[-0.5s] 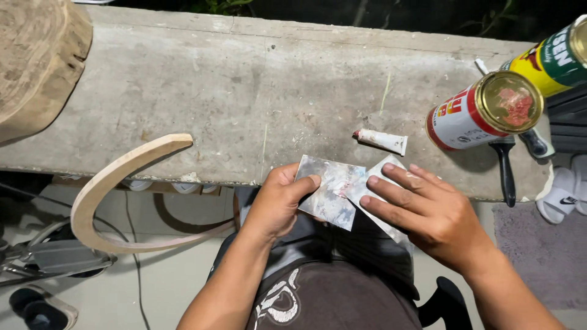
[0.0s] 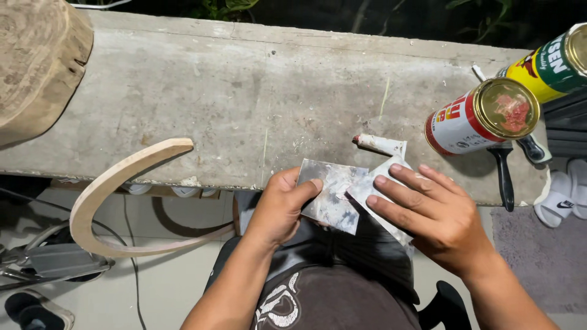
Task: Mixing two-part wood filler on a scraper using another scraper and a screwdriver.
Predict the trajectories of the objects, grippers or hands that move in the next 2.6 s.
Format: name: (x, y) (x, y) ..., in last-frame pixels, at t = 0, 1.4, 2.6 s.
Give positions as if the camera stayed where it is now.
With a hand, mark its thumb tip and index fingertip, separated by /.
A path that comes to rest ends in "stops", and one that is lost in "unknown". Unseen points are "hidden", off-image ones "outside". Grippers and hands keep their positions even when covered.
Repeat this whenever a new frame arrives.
filler-smeared metal scraper: (331, 195) (332, 192) (300, 156)
dark metal scraper: (382, 197) (386, 178) (401, 182)
left hand: (323, 182)/(324, 188) (321, 182)/(320, 193) (289, 149)/(293, 144)
right hand: (401, 215)/(371, 201) (382, 185)/(382, 167) (402, 187)/(398, 179)

